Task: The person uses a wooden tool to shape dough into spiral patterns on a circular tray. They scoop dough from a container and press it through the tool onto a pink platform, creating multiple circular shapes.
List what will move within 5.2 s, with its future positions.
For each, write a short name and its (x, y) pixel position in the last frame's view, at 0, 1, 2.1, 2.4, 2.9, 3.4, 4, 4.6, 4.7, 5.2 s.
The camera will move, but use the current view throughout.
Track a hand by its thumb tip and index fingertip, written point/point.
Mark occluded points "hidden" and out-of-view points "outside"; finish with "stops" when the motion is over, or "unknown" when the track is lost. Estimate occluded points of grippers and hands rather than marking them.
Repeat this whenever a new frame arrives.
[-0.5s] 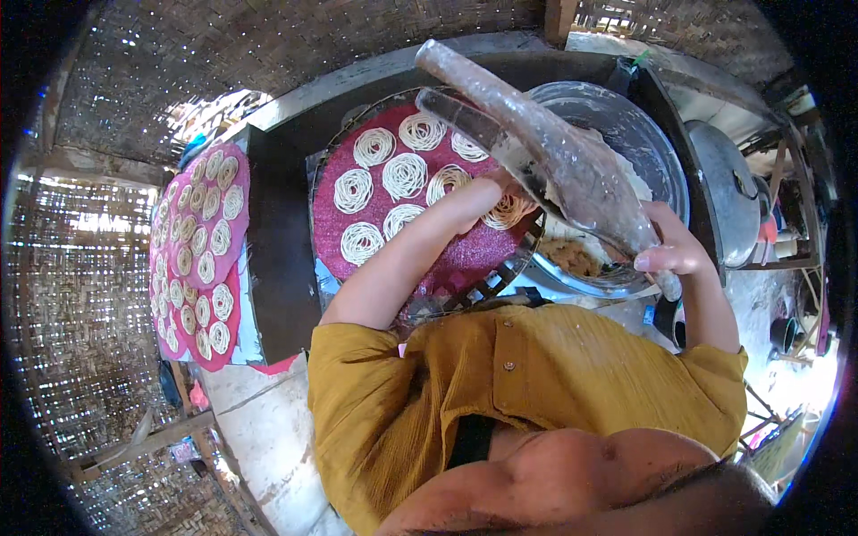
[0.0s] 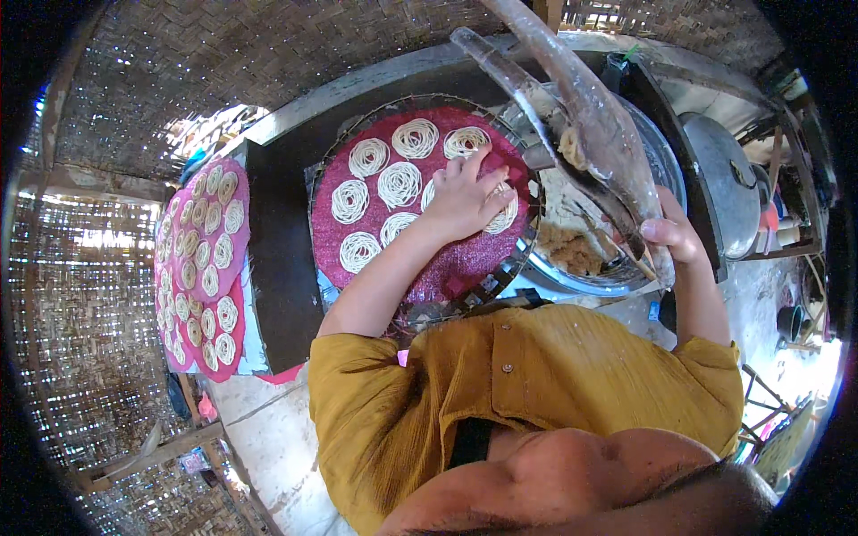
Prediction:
wooden dough press: (597, 141) (739, 208) (454, 230) (446, 256) (451, 265) (482, 229) (541, 178) (406, 276) (377, 328) (389, 325)
left hand: (508, 193)/(502, 175) (600, 158)/(600, 125) (271, 193)/(302, 139) (251, 215)/(274, 165) (257, 220)/(279, 180) (454, 185)/(482, 201) (477, 240)/(467, 209) (427, 298)/(385, 255) (412, 304)/(382, 283) (391, 341)/(376, 337)
right hand: (651, 232)/(610, 190) (728, 325)/(709, 236) (565, 266)/(556, 257) (567, 292)/(561, 271) (571, 308)/(562, 279) (577, 304)/(562, 262) (598, 265)/(586, 244) (494, 355)/(477, 309) (458, 392)/(434, 336) (457, 400)/(422, 357)

